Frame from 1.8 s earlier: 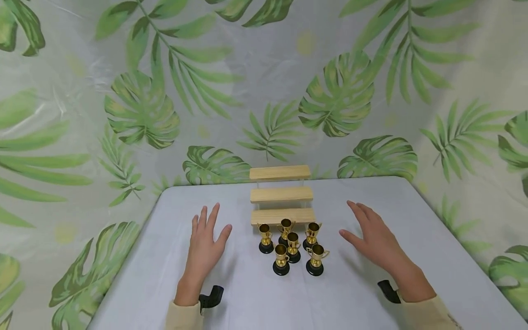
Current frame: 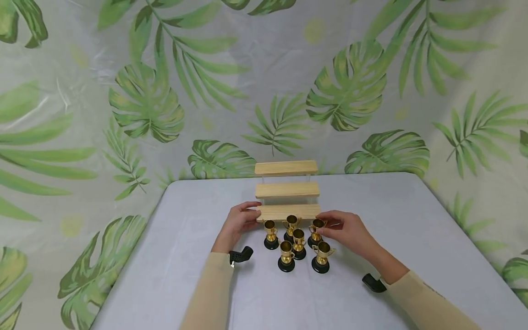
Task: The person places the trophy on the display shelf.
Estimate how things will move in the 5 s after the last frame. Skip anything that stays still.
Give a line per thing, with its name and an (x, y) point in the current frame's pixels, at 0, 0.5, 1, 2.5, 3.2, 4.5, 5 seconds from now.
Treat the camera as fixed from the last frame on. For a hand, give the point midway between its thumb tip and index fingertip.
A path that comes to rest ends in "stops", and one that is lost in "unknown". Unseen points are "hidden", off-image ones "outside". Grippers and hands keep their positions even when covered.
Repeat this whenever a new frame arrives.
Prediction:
small gold trophy with black base: (317, 233) (316, 233) (316, 234) (318, 224) (313, 214) (300, 192) (294, 183)
right hand: (320, 224) (319, 226) (318, 227) (322, 214) (317, 205) (305, 183) (297, 173)

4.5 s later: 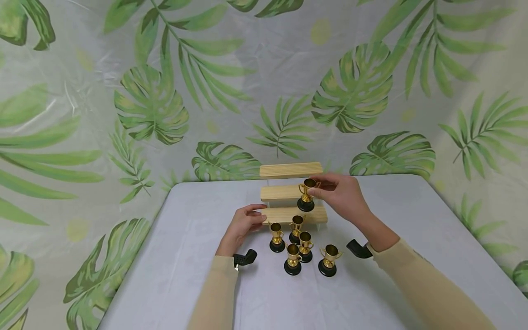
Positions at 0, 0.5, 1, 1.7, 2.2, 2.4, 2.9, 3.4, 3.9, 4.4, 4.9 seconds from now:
small gold trophy with black base: (307, 194) (300, 185) (294, 178) (286, 169) (279, 163) (277, 161) (272, 154) stops
right hand: (311, 185) (304, 175) (297, 168) (288, 160) (281, 153) (279, 151) (274, 143) stops

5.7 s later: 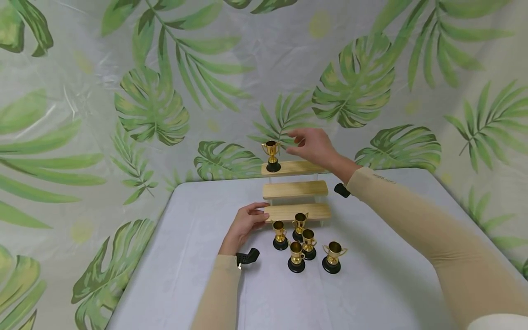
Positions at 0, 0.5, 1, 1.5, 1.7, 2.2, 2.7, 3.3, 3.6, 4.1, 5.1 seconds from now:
right hand: (291, 144) (304, 153) (317, 163) (328, 177) (331, 184) (334, 205) (339, 221) (340, 238) (337, 245) (335, 248) (333, 247)

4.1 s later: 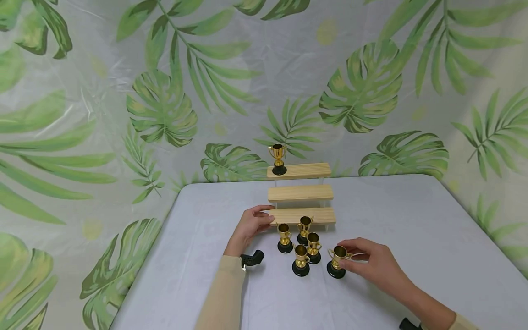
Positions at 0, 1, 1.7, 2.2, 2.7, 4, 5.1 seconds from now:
small gold trophy with black base: (337, 262) (337, 261) (338, 259) (340, 256) (340, 253) (339, 239) (332, 222)
right hand: (340, 252) (338, 251) (340, 247) (340, 243) (340, 241) (341, 226) (335, 211)

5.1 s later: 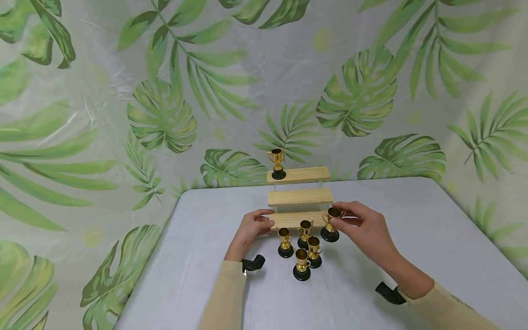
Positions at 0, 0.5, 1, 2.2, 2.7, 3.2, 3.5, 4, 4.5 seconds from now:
small gold trophy with black base: (332, 225) (326, 216) (326, 208) (315, 193) (309, 188) (308, 174) (306, 166) (303, 155) (302, 151)
right hand: (334, 213) (329, 206) (329, 198) (318, 182) (312, 175) (310, 161) (308, 153) (304, 142) (303, 139)

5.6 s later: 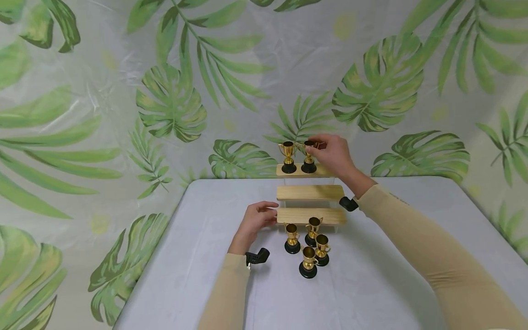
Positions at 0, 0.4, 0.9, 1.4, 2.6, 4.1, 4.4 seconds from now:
right hand: (310, 145) (309, 146) (310, 145) (310, 145) (323, 146) (324, 210) (322, 221)

